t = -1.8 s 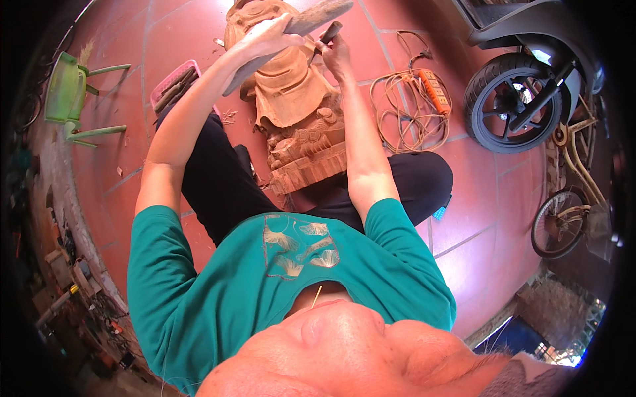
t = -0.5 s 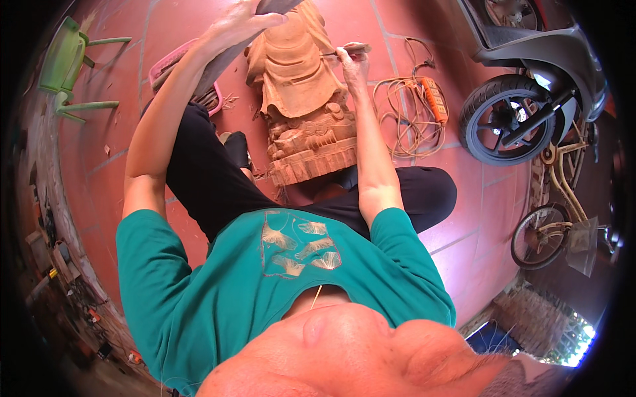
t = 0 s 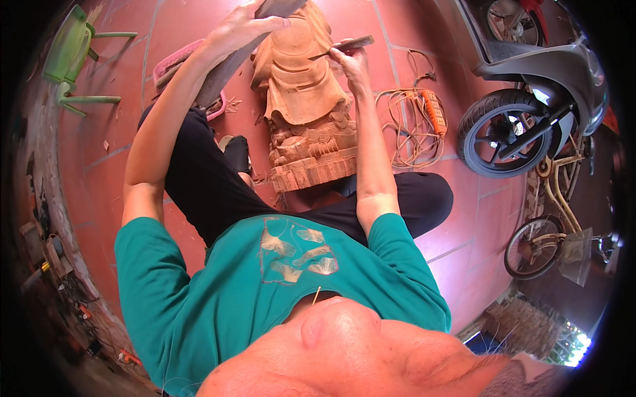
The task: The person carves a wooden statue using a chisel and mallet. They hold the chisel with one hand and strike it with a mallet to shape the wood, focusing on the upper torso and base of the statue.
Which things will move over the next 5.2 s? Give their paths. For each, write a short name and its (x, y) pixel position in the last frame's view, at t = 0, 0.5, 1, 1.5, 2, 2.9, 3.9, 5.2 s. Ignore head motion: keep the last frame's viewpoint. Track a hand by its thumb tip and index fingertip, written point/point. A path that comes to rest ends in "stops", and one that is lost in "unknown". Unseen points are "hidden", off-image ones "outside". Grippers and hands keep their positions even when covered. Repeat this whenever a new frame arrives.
long flat wooden mallet: (248, 38) (240, 70) (245, 72) (257, 74) (259, 69) (254, 66) (252, 73) (235, 67)
dark-handled carving chisel: (343, 48) (304, 41) (298, 45) (300, 49) (298, 49) (290, 49) (284, 54) (282, 43)
left hand: (286, 22)/(276, 2) (264, 61)/(254, 34) (264, 67)/(252, 43) (274, 78)/(259, 42) (273, 76)/(257, 43) (273, 73)/(252, 38) (268, 79)/(249, 46) (254, 65)/(240, 46)
right hand: (330, 47)/(335, 44) (297, 50)/(302, 39) (293, 54)/(296, 44) (295, 57)/(297, 46) (293, 58)/(296, 50) (286, 60)/(290, 51) (279, 60)/(283, 50) (276, 55)/(280, 45)

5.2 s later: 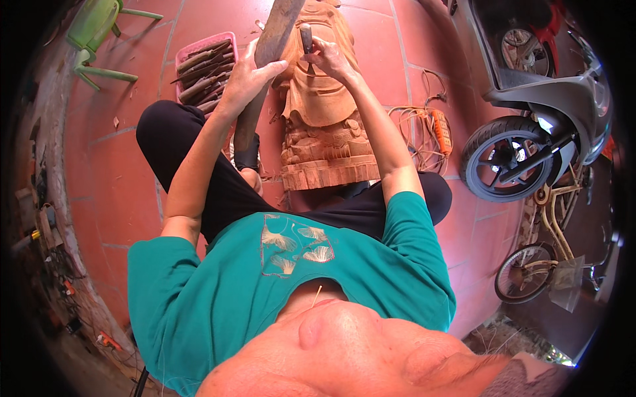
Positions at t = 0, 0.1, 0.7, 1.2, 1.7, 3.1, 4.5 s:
dark-handled carving chisel: (308, 47) (308, 46) (301, 50) (315, 43) (309, 47) (320, 40) (300, 48)
right hand: (301, 57)/(306, 48) (300, 57)/(306, 48) (296, 59)/(304, 50) (304, 50)/(311, 44) (300, 54)/(309, 48) (310, 41)/(316, 39) (293, 54)/(301, 47)

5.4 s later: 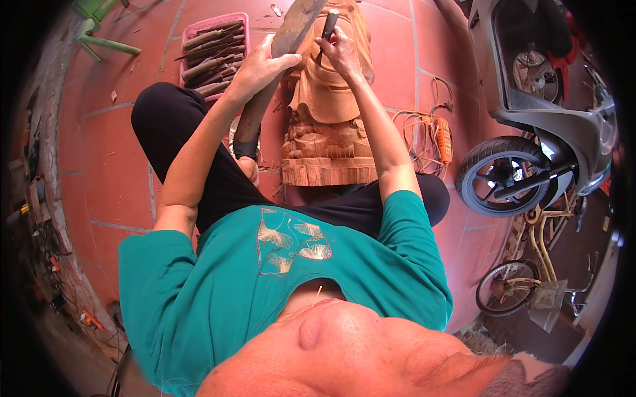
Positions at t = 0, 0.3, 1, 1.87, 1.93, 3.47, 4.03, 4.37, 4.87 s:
long flat wooden mallet: (279, 53) (278, 53) (278, 53) (268, 52) (267, 50) (263, 51) (264, 68) stops
dark-handled carving chisel: (326, 36) (315, 38) (330, 34) (311, 38) (309, 37) (307, 39) (300, 46) stops
left hand: (299, 54)/(288, 41) (298, 55)/(285, 36) (299, 55)/(290, 41) (290, 50)/(276, 34) (288, 47)/(272, 29) (286, 49)/(274, 35) (283, 68)/(268, 52) stops
right hand: (315, 39)/(326, 36) (305, 42)/(316, 37) (316, 35)/(326, 36) (302, 44)/(312, 37) (302, 44)/(312, 37) (301, 45)/(307, 37) (294, 54)/(296, 41) stops

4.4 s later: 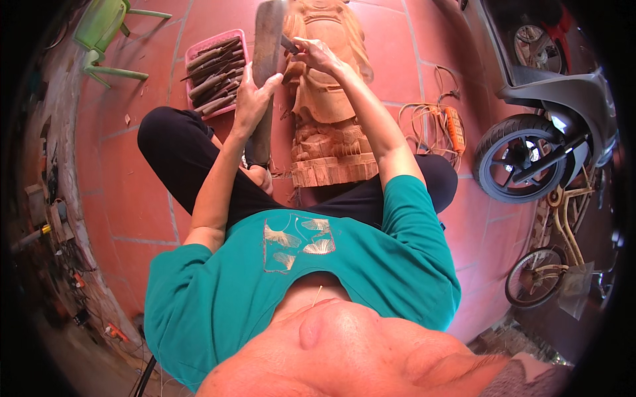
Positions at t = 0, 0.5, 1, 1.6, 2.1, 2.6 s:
dark-handled carving chisel: (296, 51) (296, 51) (303, 47) (301, 51) (299, 49) (311, 42)
right hand: (291, 58)/(290, 46) (290, 57)/(291, 46) (299, 56)/(302, 45) (296, 57)/(295, 45) (296, 56)/(295, 45) (307, 50)/(311, 41)

